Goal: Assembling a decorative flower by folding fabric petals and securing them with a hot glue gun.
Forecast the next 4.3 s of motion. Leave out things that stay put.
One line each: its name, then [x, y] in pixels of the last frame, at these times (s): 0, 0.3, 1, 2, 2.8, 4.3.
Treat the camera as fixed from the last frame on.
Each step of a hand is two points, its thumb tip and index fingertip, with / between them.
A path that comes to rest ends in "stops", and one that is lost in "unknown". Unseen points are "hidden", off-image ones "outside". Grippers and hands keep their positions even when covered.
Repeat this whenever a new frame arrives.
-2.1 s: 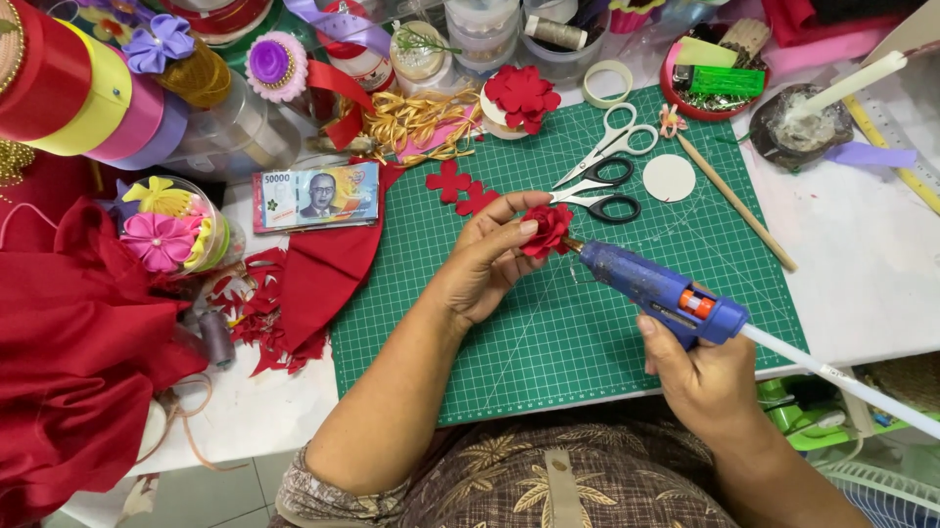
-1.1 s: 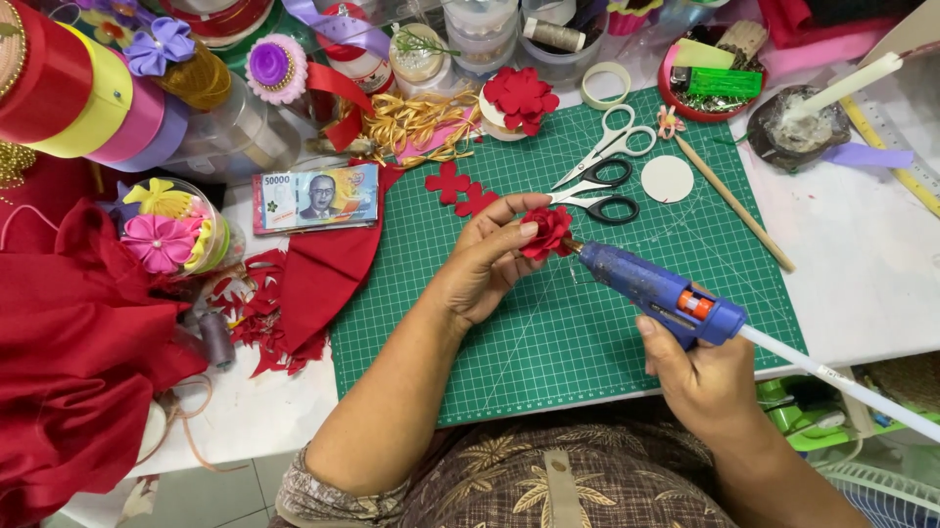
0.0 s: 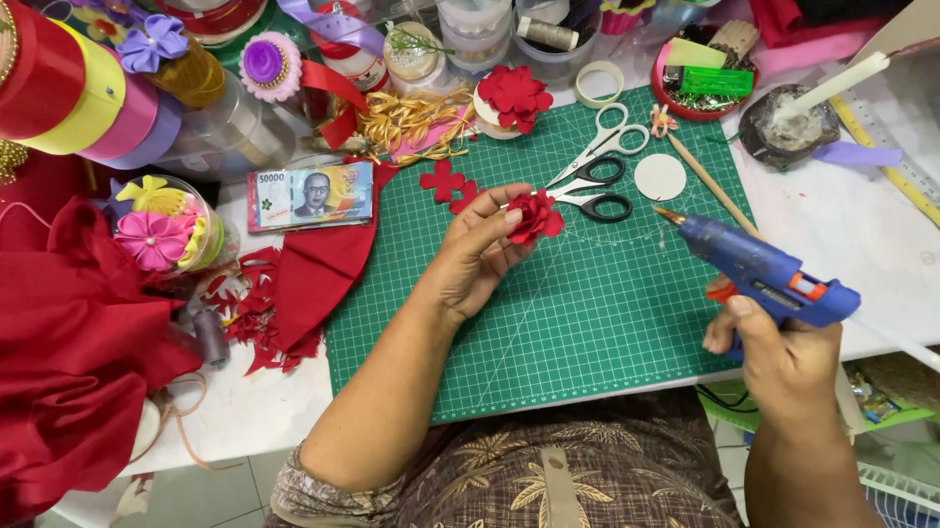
blue hot glue gun: [770, 274] [697, 292] [913, 147] [874, 160] [861, 172] [861, 172]
layered red fabric flower: [535, 216] [531, 212] [524, 210] [524, 209] [521, 205] [509, 188]
left hand: [522, 215]/[528, 189] [518, 210]/[519, 199] [509, 206]/[511, 180] [508, 205]/[513, 181] [504, 202]/[501, 165] [515, 197]/[473, 150]
right hand: [734, 296]/[724, 293] [671, 315]/[665, 293] [893, 173]/[921, 158] [848, 184]/[838, 189] [583, 224]/[565, 211] [518, 193]/[512, 183]

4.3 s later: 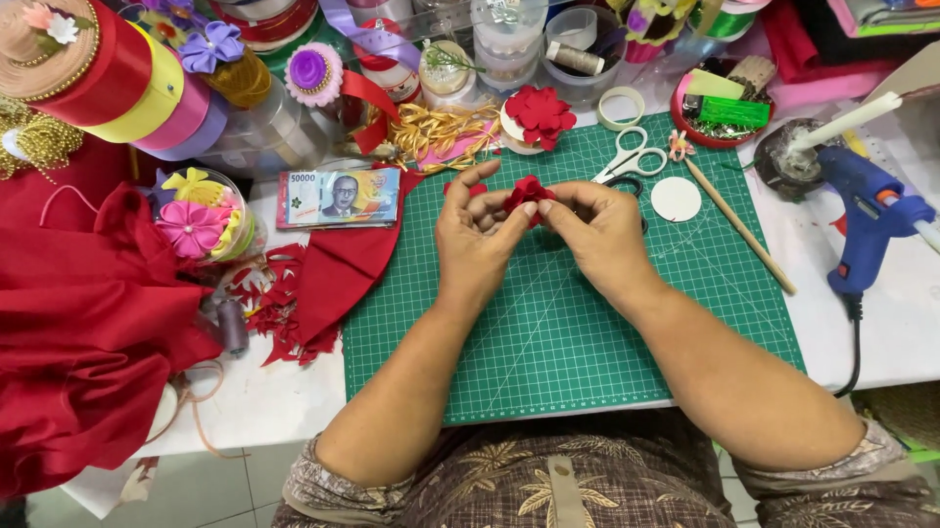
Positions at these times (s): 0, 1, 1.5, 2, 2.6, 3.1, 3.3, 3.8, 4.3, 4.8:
layered red fabric flower: [529, 198] [529, 206] [529, 210] [534, 212] [527, 200] [540, 206] [540, 214] [535, 211] [536, 215] [528, 202]
left hand: [534, 207]/[497, 161] [530, 208]/[500, 161] [528, 208]/[501, 161] [538, 216]/[522, 176] [526, 206]/[513, 170] [537, 216]/[503, 160] [549, 224]/[510, 156] [538, 220]/[508, 157] [540, 225]/[516, 160] [530, 206]/[494, 151]
right hand: [537, 204]/[531, 194] [537, 209]/[535, 191] [536, 211]/[531, 196] [544, 208]/[543, 187] [552, 199]/[553, 176] [559, 194]/[559, 173] [550, 196]/[554, 168] [556, 191]/[562, 164] [549, 204]/[555, 177] [555, 201]/[555, 181]

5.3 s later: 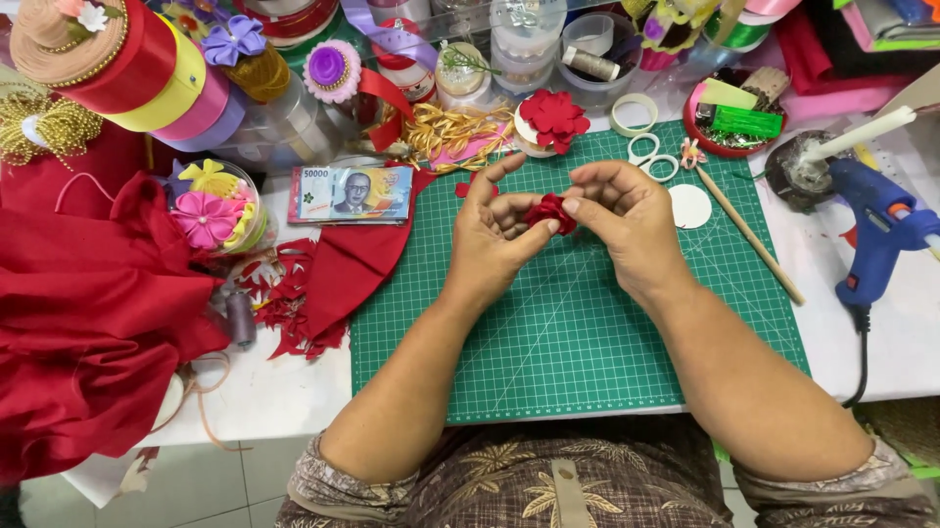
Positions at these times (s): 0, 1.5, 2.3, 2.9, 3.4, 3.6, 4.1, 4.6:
layered red fabric flower: [552, 214] [553, 219] [549, 211] [550, 208] [555, 199] [554, 199] [551, 193] [544, 200]
left hand: [559, 227]/[522, 155] [559, 239]/[518, 151] [556, 226]/[516, 155] [555, 225]/[516, 154] [544, 206]/[514, 153] [542, 206]/[519, 159] [547, 208]/[530, 173] [536, 208]/[518, 176]
right hand: [560, 203]/[568, 177] [562, 201]/[571, 175] [566, 195]/[575, 174] [563, 200]/[568, 179] [577, 191]/[580, 175] [573, 192]/[581, 175] [548, 209]/[562, 198] [549, 211]/[554, 204]

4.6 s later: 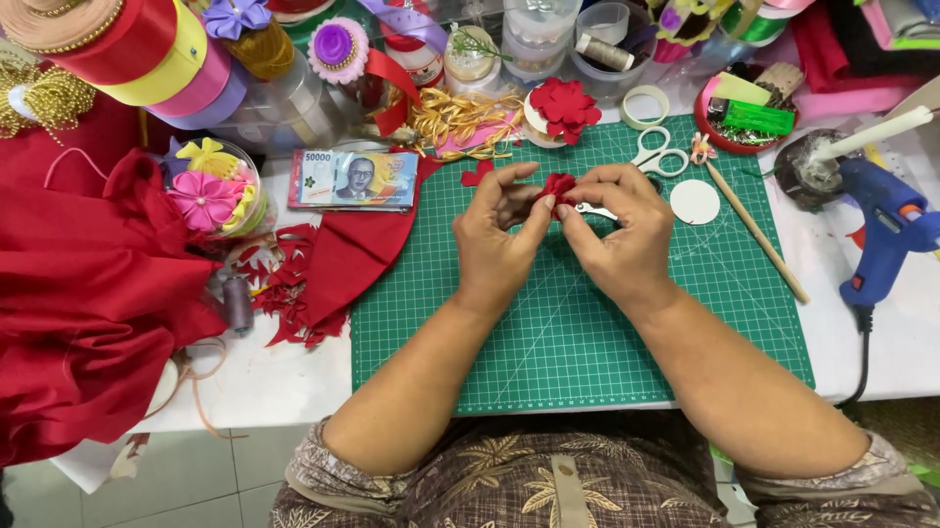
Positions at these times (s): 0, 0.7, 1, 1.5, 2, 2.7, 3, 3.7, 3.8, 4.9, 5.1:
left hand: [548, 199]/[531, 165] [568, 209]/[513, 150] [554, 208]/[513, 149] [547, 205]/[503, 149] [545, 209]/[502, 144] [555, 207]/[504, 142] [538, 203]/[495, 139] [561, 200]/[520, 145] [551, 195]/[518, 148] stops
right hand: [561, 203]/[566, 195] [570, 194]/[573, 188] [572, 191]/[570, 187] [561, 199]/[564, 194] [570, 193]/[570, 194] [567, 195]/[570, 194] [559, 200]/[561, 202] [566, 185]/[563, 193] [580, 180]/[568, 187] [580, 192]/[580, 173] [578, 193]/[581, 172]

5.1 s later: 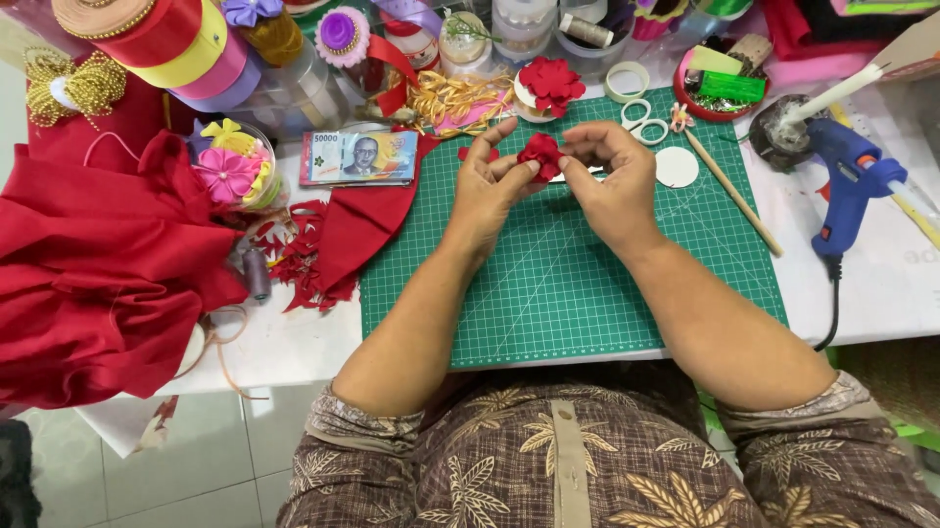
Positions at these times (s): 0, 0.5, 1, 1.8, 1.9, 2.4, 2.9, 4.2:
left hand: [539, 164]/[515, 121] [543, 169]/[521, 122] [539, 169]/[521, 122] [533, 159]/[522, 127] [531, 154]/[522, 126] [543, 169]/[521, 127] [515, 146]/[526, 129] [540, 161]/[527, 134]
right hand: [562, 157]/[564, 137] [557, 159]/[562, 140] [561, 162]/[557, 142] [549, 164]/[549, 156] [549, 162]/[549, 155] [551, 159]/[551, 153] [569, 147]/[565, 147] [616, 119]/[601, 146]

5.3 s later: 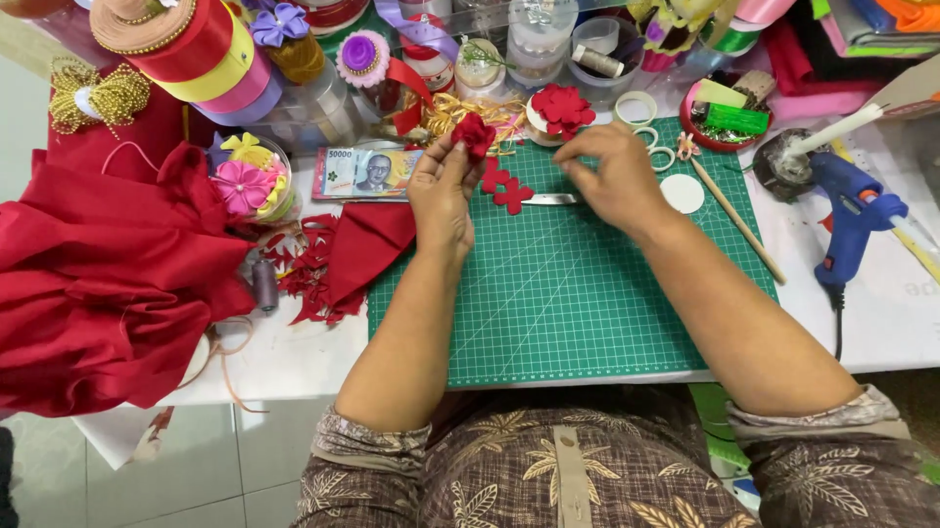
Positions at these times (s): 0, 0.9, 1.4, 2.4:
layered red fabric flower: [473, 136] [482, 135] [494, 143] [547, 177]
flat red fabric petal cutout: [513, 195] [532, 206] [539, 237] [538, 236]
left hand: [461, 143]/[455, 133] [474, 148]/[458, 131] [492, 156]/[472, 135] [541, 189]/[526, 156]
right hand: [563, 164]/[557, 162] [542, 201]/[538, 199] [545, 232]/[539, 224] [552, 182]/[550, 169]

